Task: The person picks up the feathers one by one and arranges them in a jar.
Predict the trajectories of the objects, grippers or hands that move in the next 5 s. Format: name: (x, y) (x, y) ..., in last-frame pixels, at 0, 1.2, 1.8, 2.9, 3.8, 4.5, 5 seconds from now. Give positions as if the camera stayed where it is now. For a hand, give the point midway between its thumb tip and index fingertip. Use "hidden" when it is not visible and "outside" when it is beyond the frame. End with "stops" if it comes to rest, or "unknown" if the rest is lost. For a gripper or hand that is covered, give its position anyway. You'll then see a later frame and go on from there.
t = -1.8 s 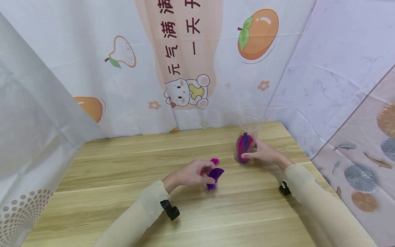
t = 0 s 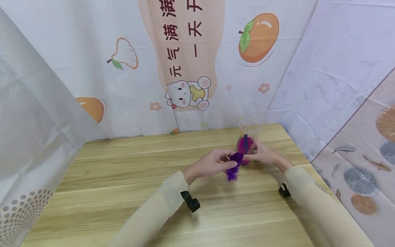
purple feather: (235, 166) (245, 150) (248, 145) (251, 133) (250, 122) (251, 110) (253, 116)
left hand: (239, 164) (249, 148) (253, 142) (256, 129) (253, 117) (252, 105) (255, 111)

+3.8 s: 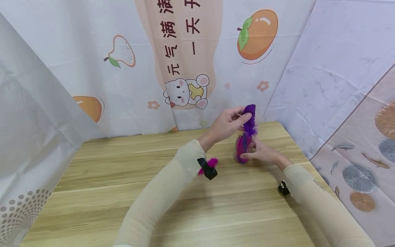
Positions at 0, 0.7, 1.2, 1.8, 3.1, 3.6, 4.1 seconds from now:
purple feather: (249, 120) (250, 108) (252, 114) (253, 117) (243, 149) stops
left hand: (252, 115) (251, 103) (254, 110) (253, 111) (256, 107) (256, 110) (241, 120)

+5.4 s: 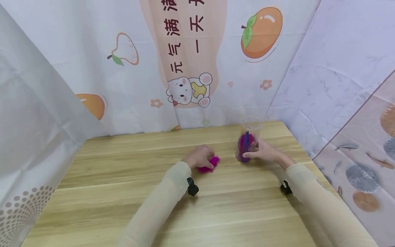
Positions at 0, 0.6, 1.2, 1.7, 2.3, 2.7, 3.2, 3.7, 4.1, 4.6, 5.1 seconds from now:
magenta feather: (210, 165) (210, 165) (211, 167) (212, 167) (213, 165) (212, 165) (212, 161) (212, 160) (214, 159) stops

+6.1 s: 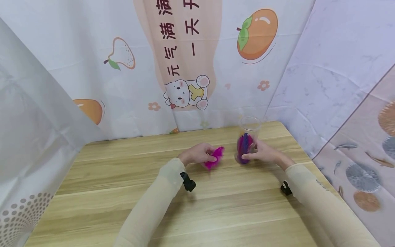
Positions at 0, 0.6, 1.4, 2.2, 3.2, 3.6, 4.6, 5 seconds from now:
magenta feather: (214, 158) (218, 152) (233, 137) (245, 116) (249, 116) (248, 118) stops
left hand: (217, 160) (221, 153) (237, 139) (250, 119) (253, 118) (252, 121) (252, 118) (254, 116)

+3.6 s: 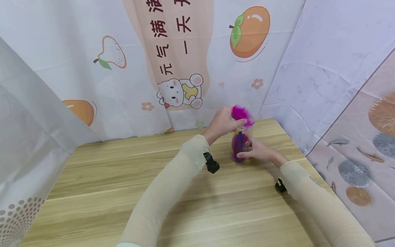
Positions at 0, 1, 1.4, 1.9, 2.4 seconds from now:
magenta feather: (243, 116) (240, 116) (241, 119) (243, 136) (243, 136)

